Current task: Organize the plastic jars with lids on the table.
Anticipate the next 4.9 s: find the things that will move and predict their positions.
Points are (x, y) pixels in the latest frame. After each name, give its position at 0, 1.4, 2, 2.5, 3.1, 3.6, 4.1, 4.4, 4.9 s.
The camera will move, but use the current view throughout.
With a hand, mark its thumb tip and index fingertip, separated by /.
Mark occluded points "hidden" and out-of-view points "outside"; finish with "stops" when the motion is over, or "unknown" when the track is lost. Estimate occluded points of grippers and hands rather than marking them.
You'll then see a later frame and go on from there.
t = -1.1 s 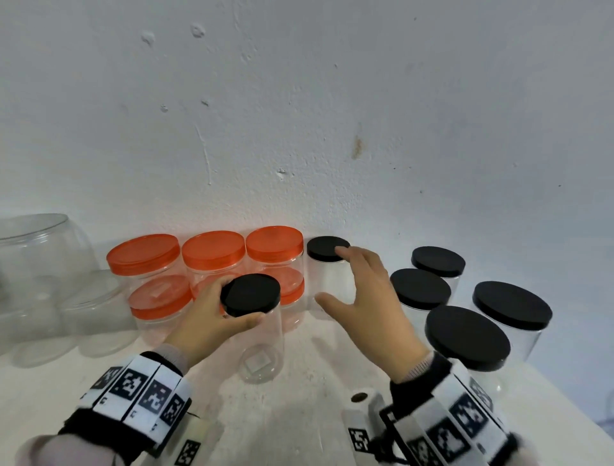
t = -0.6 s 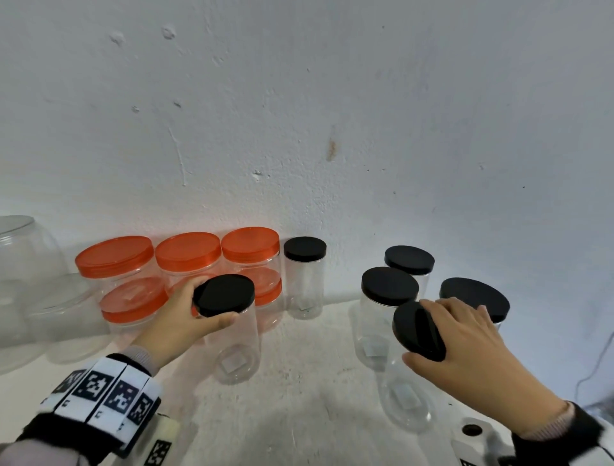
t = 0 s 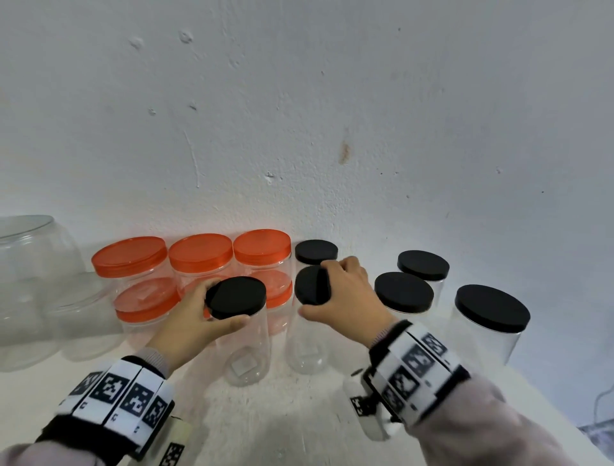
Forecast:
clear jar with black lid: (241, 329) (242, 327) (243, 325) (243, 326) (242, 326) (243, 325) (242, 325) (243, 326) (259, 328)
clear jar with black lid: (399, 309) (357, 279) (351, 272) (360, 261) stops
clear jar with black lid: (420, 282) (420, 282) (420, 282) (420, 282) (409, 286) (392, 270) (388, 268) (402, 263) (402, 263)
left hand: (250, 318)/(229, 276) (252, 318)/(229, 277) (251, 317)/(228, 275) (252, 317)/(229, 275) (250, 318)/(228, 274) (249, 317)/(227, 274) (249, 318)/(226, 274) (250, 317)/(227, 276) (274, 321)/(246, 270)
right hand: (297, 307)/(316, 270) (342, 266)/(366, 242) (340, 255)/(360, 237) (344, 256)/(363, 226) (394, 269)/(428, 248) (382, 255)/(414, 237) (379, 266)/(416, 239) (383, 253)/(419, 226) (298, 301)/(325, 256)

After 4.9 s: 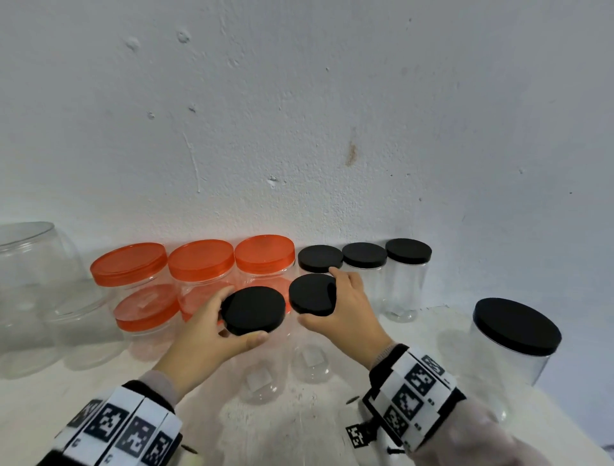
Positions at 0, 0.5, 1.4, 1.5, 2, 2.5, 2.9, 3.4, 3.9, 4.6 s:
clear jar with black lid: (257, 343) (330, 318) (336, 319) stops
clear jar with black lid: (313, 327) (379, 313) (384, 314) stops
clear jar with black lid: (502, 357) (502, 357) (502, 357) (502, 357) (502, 359) (454, 319) (433, 307) stops
left hand: (272, 337)/(246, 279) (353, 304)/(317, 262) (353, 301)/(326, 271) (354, 302)/(322, 269) (354, 301)/(311, 266) stops
right hand: (300, 314)/(330, 265) (368, 295)/(397, 254) (448, 298)/(470, 255) (469, 315)/(492, 274) (484, 345)/(521, 301) (439, 298)/(464, 279) (418, 287)/(441, 271) (419, 288)/(440, 272) (371, 298)/(384, 258) (372, 295)/(381, 259)

